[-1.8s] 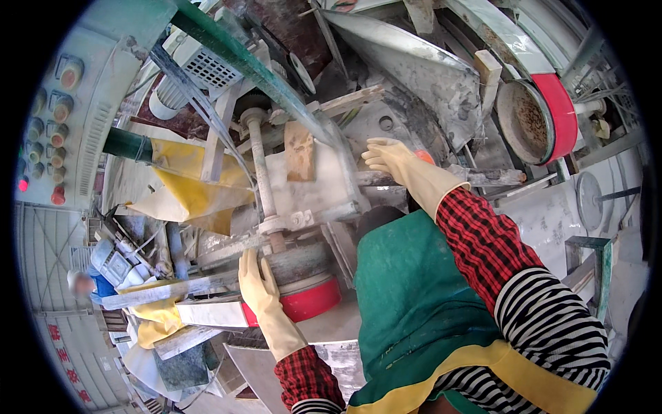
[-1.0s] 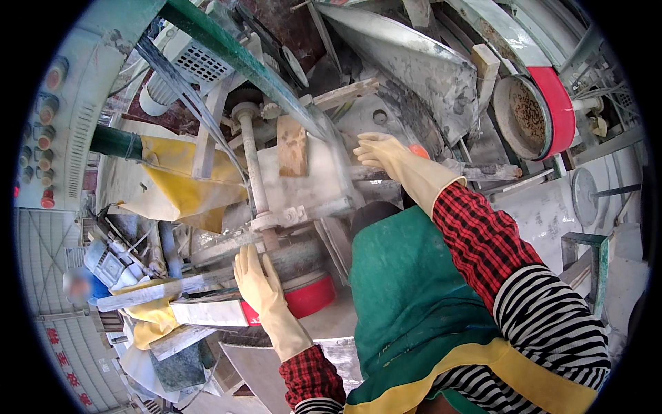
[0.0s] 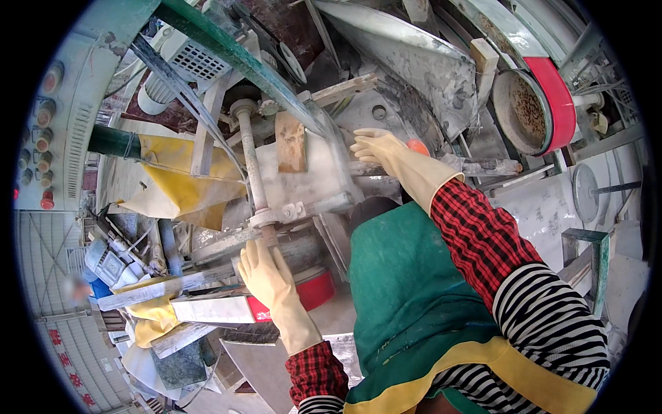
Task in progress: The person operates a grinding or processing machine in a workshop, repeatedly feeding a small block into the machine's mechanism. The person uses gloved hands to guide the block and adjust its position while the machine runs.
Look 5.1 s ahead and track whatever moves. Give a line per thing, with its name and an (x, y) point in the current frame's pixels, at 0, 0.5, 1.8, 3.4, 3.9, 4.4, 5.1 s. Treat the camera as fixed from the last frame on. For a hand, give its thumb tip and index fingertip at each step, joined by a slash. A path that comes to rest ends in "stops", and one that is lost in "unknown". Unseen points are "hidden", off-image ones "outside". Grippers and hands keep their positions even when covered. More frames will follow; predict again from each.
small white stone tile: (236, 309) (236, 309) (236, 309) (236, 309) (248, 315) (462, 64) (539, 54)
left hand: (275, 250)/(261, 240) (283, 248)/(268, 236) (303, 245)/(289, 234) (319, 248)/(304, 237) (338, 268)/(328, 251) (319, 254)/(315, 249) (276, 264)/(266, 255)
right hand: (359, 137)/(356, 134) (359, 136)/(355, 133) (355, 139)/(354, 135) (326, 167)/(324, 152) (287, 266)/(286, 247) (438, 66)/(442, 60) (536, 65)/(536, 64)

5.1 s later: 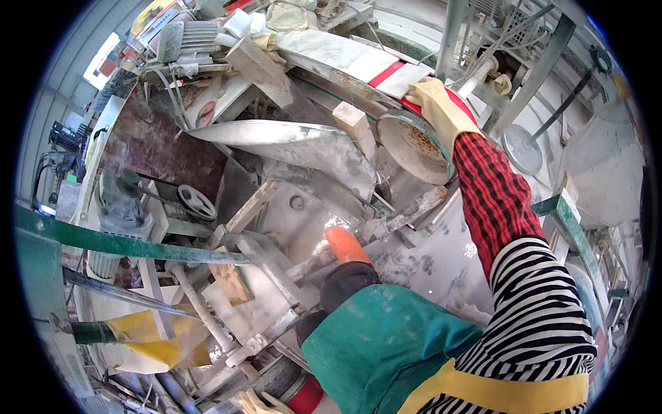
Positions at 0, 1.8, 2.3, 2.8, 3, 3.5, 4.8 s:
small white stone tile: (405, 81) (384, 75) (384, 75) (384, 75) (384, 75) (384, 75) hidden
small white stone tile: hidden (211, 379) (407, 92) (397, 86) (400, 87) (405, 73) (405, 73)
left hand: (262, 393)/(250, 389) (280, 383)/(265, 383) (258, 400)/(245, 396) (254, 399)/(237, 398) (256, 397)/(239, 397) (262, 396)/(243, 395) (250, 388)/(235, 380)
right hand: (411, 88)/(411, 85) (242, 383)/(209, 355) (410, 94)/(411, 85) (413, 91)/(413, 81) (426, 90)/(421, 81) (305, 173)/(300, 158) (248, 261)/(249, 262)

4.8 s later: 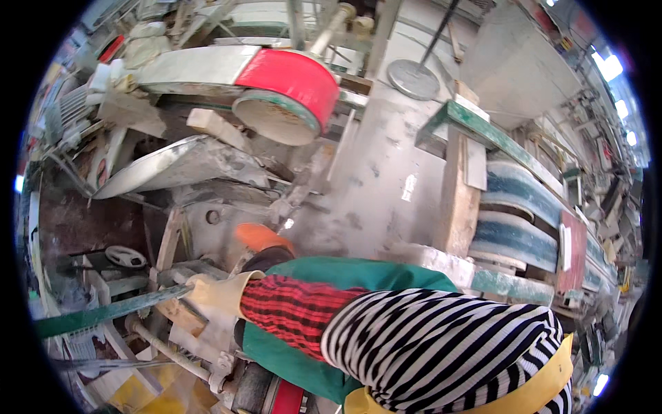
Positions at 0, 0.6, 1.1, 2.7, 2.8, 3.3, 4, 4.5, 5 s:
small white stone tile: hidden outside outside outside outside (145, 305) (216, 84) (195, 99) (195, 99)
left hand: outside outside (251, 409)/(233, 411) (260, 396)/(240, 401) (259, 394)/(240, 399) (259, 395)/(244, 398) outside outside (261, 409)/outside
right hand: (189, 310)/(190, 311) (198, 298)/(199, 302) (194, 294)/(194, 291) outside outside (163, 293)/(159, 286) (230, 93)/(226, 89) (201, 112)/(203, 101) outside/(219, 413)

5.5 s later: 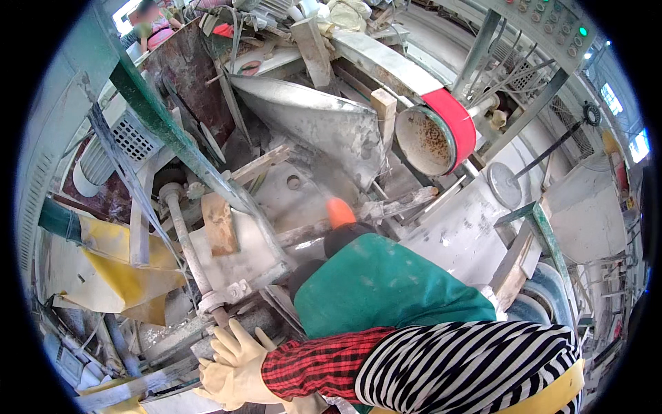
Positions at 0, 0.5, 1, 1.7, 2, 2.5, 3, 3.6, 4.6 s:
small white stone tile: (205, 401) (212, 394) (358, 117) (439, 98) (437, 91) stops
left hand: (239, 350)/(216, 346) (256, 335)/(233, 332) (259, 332)/(245, 323) (223, 339)/(206, 333) (226, 336)/(208, 331) (234, 336)/(212, 329) (252, 325)/(228, 320) (261, 322)/(236, 316) (242, 332)/(224, 322)
right hand: (260, 331)/(226, 323) (230, 362)/(207, 343) (358, 138)/(351, 125) (426, 111)/(430, 109) (328, 142)/(322, 135) (279, 198)/(278, 181) (524, 254)/(536, 250) (514, 257)/(535, 256) (513, 258)/(531, 246)

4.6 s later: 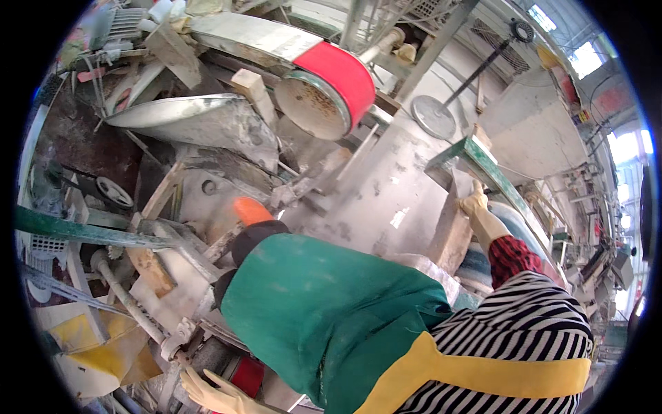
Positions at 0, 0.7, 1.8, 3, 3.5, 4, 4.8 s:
small white stone tile: (464, 185) (323, 61) (293, 50) stops
small white stone tile: hidden hidden hidden outside outside outside (293, 79)
left hand: (202, 372)/(185, 369) (199, 369)/(181, 367) (212, 364)/(190, 362) (196, 366)/(179, 364) (196, 359)/(184, 359) (202, 351)/(189, 353) (205, 366)/(191, 361)
right hand: (453, 200)/(472, 180) (324, 63)/(329, 56) (298, 191)/(296, 183) (349, 208)/(351, 204) (166, 299)/(145, 284) outside (297, 75)/(299, 70)

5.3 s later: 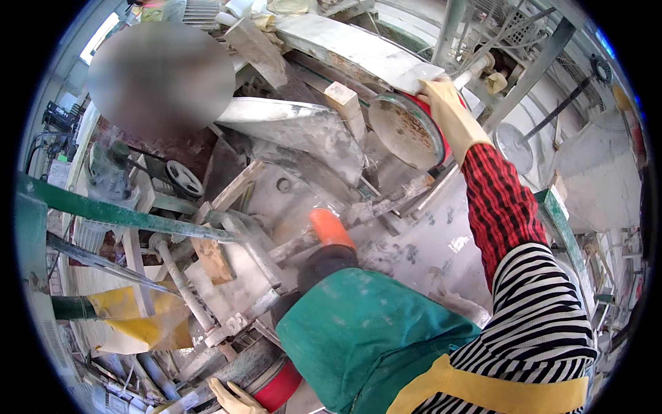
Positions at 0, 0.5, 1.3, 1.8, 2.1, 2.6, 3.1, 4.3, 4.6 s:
small white stone tile: (420, 79) (406, 78) (406, 78) (406, 78) (406, 78) (406, 78) (406, 78) hidden hidden
small white stone tile: outside outside outside (203, 382) (292, 193) (426, 91) (419, 89) stops
left hand: (227, 384)/(213, 380) (234, 383)/(217, 379) (254, 370)/(229, 367) (247, 370)/(230, 368) (244, 373)/(227, 367) (224, 385)/(210, 380) (228, 386)/(212, 383) (239, 378)/(219, 377) (247, 380)/(226, 376)
right hand: (423, 91)/(422, 82) (348, 116)/(351, 97) (244, 410)/(227, 405) (213, 369)/(199, 355) (312, 194)/(304, 181) (420, 106)/(425, 94) (416, 98)/(416, 91) (242, 236)/(238, 225) (250, 240)/(249, 232)

